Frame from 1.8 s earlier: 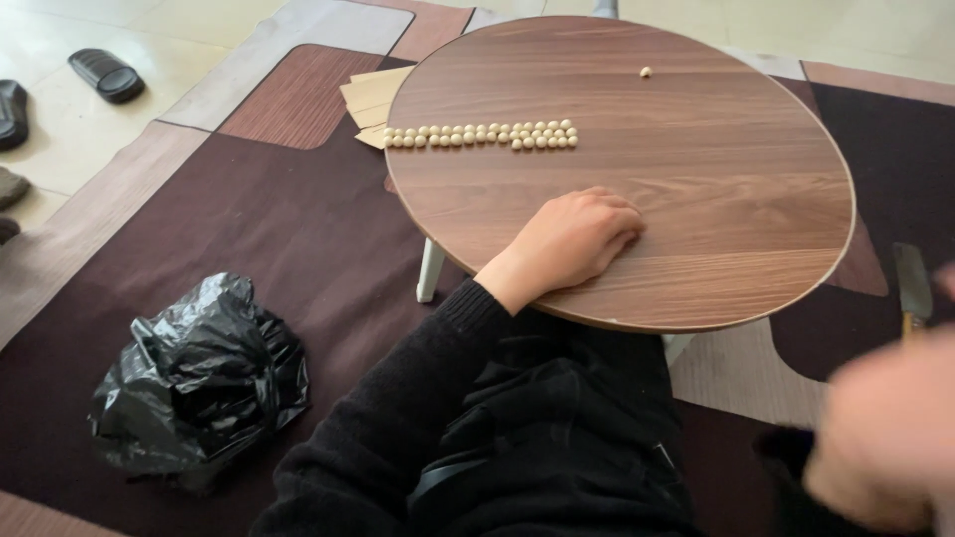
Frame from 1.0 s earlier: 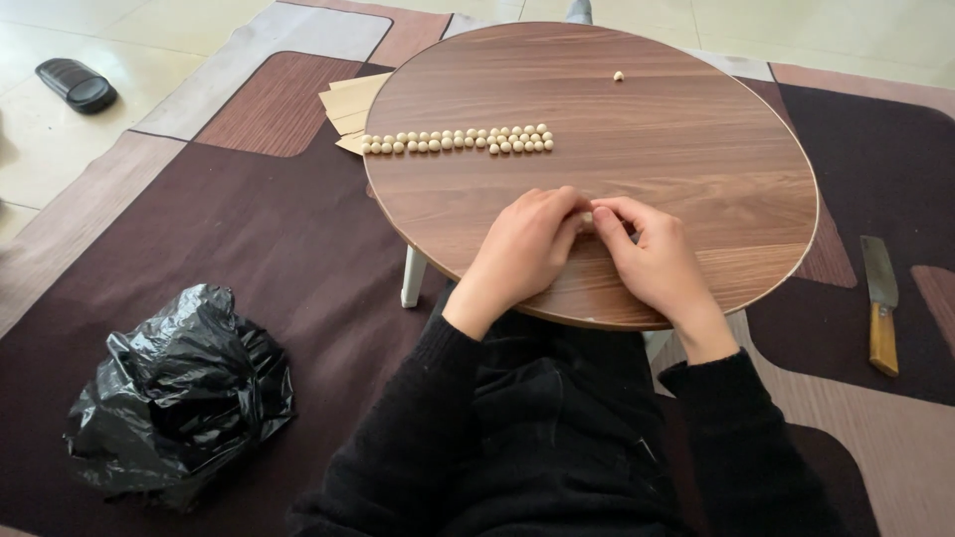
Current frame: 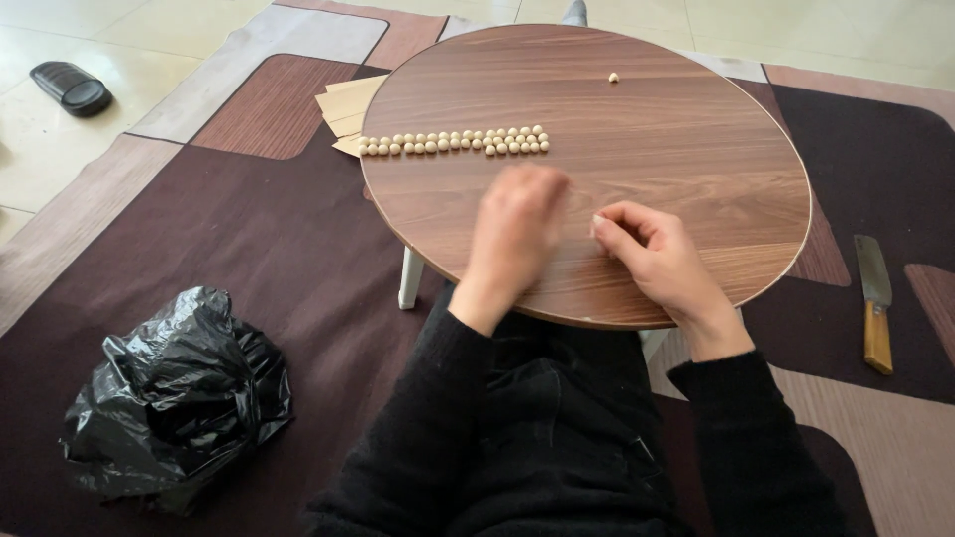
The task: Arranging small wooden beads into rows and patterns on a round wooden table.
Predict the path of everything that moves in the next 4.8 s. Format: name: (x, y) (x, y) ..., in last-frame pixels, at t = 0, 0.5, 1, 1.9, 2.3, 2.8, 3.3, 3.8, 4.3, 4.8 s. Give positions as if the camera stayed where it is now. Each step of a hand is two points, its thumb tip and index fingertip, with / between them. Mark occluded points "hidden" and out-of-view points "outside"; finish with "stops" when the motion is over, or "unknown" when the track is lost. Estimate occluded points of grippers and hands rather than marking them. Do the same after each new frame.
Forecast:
small cream bead: (586, 211) (587, 208) hidden hidden hidden (596, 215) (601, 215) stops
left hand: (566, 193)/(569, 189) (578, 213)/(580, 194) (583, 209)/(592, 200) (592, 229)/(595, 214) (592, 227)/(595, 213) (585, 216)/(584, 210) (586, 217)/(593, 212) (593, 224)/(591, 217) stops
right hand: (600, 220)/(589, 224) (611, 221)/(616, 221) (594, 210)/(582, 204) (603, 215)/(601, 206) (602, 216)/(602, 208) (603, 215)/(600, 206) (611, 206)/(605, 205) stops

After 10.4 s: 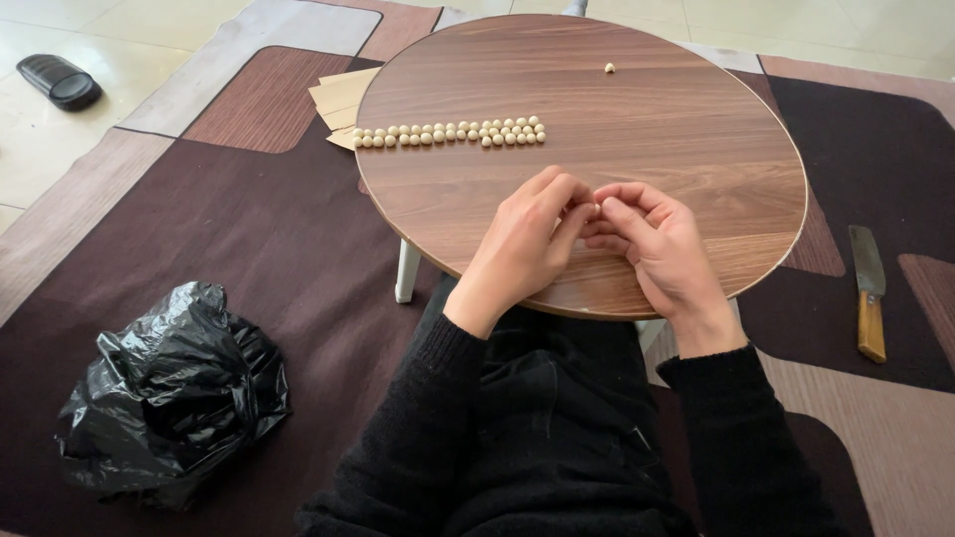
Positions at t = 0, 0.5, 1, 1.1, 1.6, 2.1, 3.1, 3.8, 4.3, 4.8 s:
small cream bead: (597, 207) (597, 210) (601, 209) hidden hidden hidden (477, 146) stops
small cream bead: hidden hidden hidden hidden hidden hidden hidden (613, 218) (582, 207) (584, 205)
left hand: (588, 211)/(584, 207) (589, 213)/(592, 206) (592, 218)/(594, 208) (591, 217)/(590, 209) (464, 129)/(459, 123) (472, 145)/(473, 142) (471, 143)/(474, 145) (569, 225)/(572, 216) (580, 217)/(583, 202) (570, 201)/(572, 191)
right hand: (607, 202)/(600, 193) (607, 204)/(602, 191) (608, 204)/(601, 188) (609, 202)/(601, 188) (608, 202)/(592, 193) (607, 202)/(591, 194) (608, 202)/(592, 195) (615, 226)/(622, 220) (590, 207)/(586, 188) (584, 210)/(578, 208)

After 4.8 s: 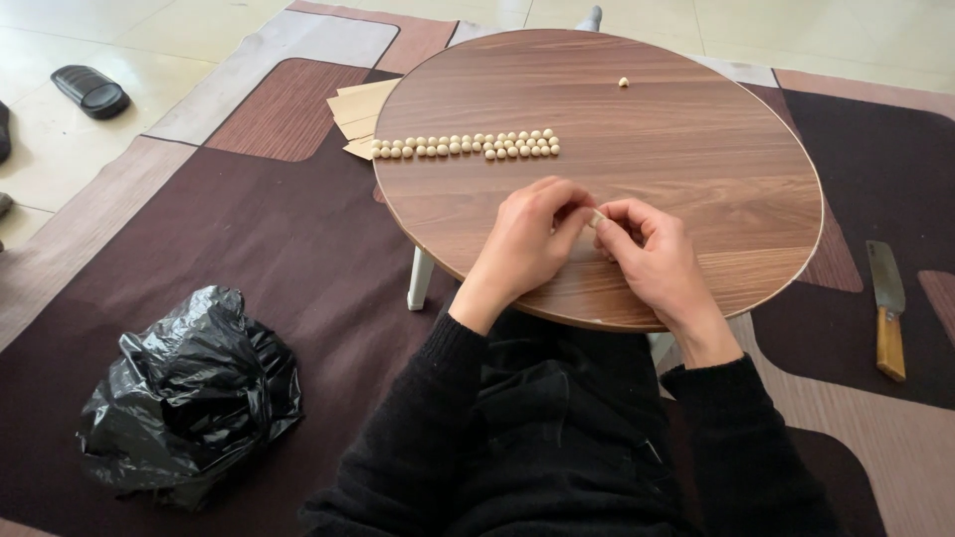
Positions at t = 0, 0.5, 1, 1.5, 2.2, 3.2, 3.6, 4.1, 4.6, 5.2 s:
left hand: (582, 212)/(584, 203) (568, 207)/(580, 190) (582, 220)/(590, 212) (584, 222)/(591, 217) (589, 225)/(595, 217) (591, 220)/(592, 214) (595, 226)/(598, 221) stops
right hand: (595, 221)/(590, 219) (635, 223)/(633, 222) (635, 216)/(627, 208) (597, 222)/(596, 209) (605, 217)/(599, 213) (609, 220)/(604, 210) (615, 212)/(607, 209) stops

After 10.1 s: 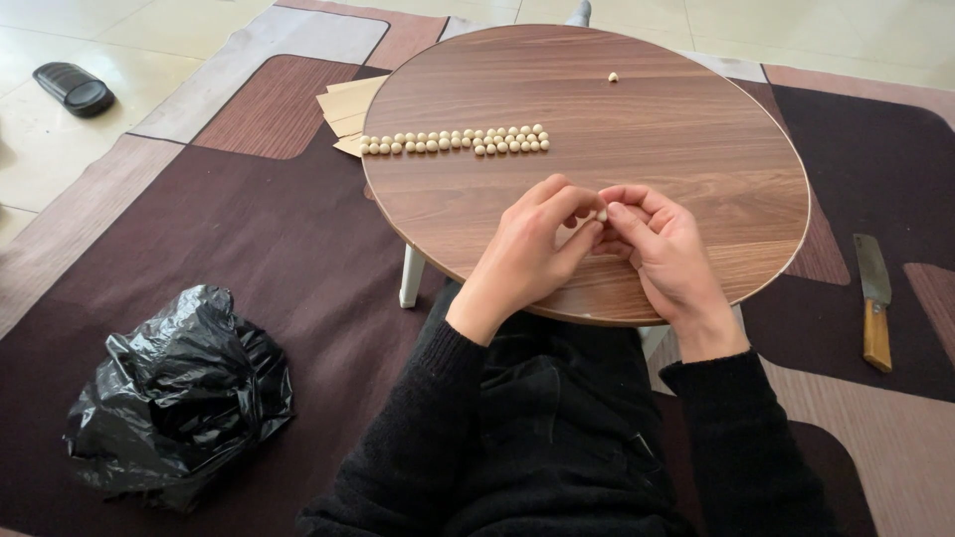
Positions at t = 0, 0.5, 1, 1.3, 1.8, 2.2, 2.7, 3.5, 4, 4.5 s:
small cream bead: (601, 215) (604, 209) (503, 160) (462, 139) hidden hidden hidden (466, 150) stops
small cream bead: hidden hidden hidden hidden hidden hidden (633, 226) (591, 210) hidden hidden
left hand: (596, 226)/(598, 209) (592, 219)/(597, 210) (469, 141)/(469, 136) (468, 144)/(468, 143) (468, 148)/(468, 149) (468, 146)/(470, 148) (469, 147)/(474, 142) (580, 221)/(592, 199) (582, 218)/(584, 212) (581, 219)/(581, 211)
right hand: (613, 204)/(605, 192) (611, 207)/(604, 191) (612, 209)/(599, 197) (612, 208)/(599, 197) (612, 208)/(598, 199) (613, 209)/(599, 199) (673, 196)/(664, 191) (591, 211)/(599, 192) (596, 212)/(592, 200) (594, 213)/(593, 200)

